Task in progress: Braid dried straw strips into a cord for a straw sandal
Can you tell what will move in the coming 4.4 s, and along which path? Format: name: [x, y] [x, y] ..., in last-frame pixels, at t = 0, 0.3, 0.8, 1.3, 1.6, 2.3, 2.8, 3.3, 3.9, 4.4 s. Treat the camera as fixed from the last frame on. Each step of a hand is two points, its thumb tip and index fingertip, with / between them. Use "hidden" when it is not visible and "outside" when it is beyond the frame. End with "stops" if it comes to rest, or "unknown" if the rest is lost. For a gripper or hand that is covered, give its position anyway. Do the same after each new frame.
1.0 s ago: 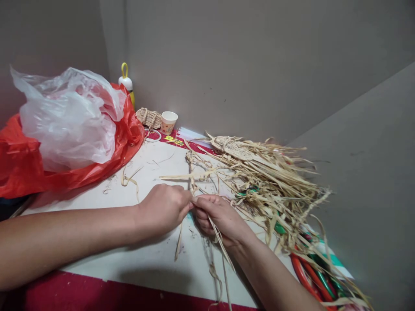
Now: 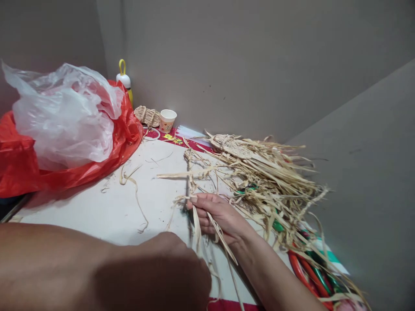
right hand: [189, 198]/[189, 207] [194, 197]/[194, 206] [192, 200]/[193, 209] [192, 208]/[192, 217] [195, 206]/[206, 221] [178, 267]/[180, 273] [192, 195]/[195, 211] [190, 199]/[201, 215] [187, 203]/[203, 215] [191, 203]/[191, 212]

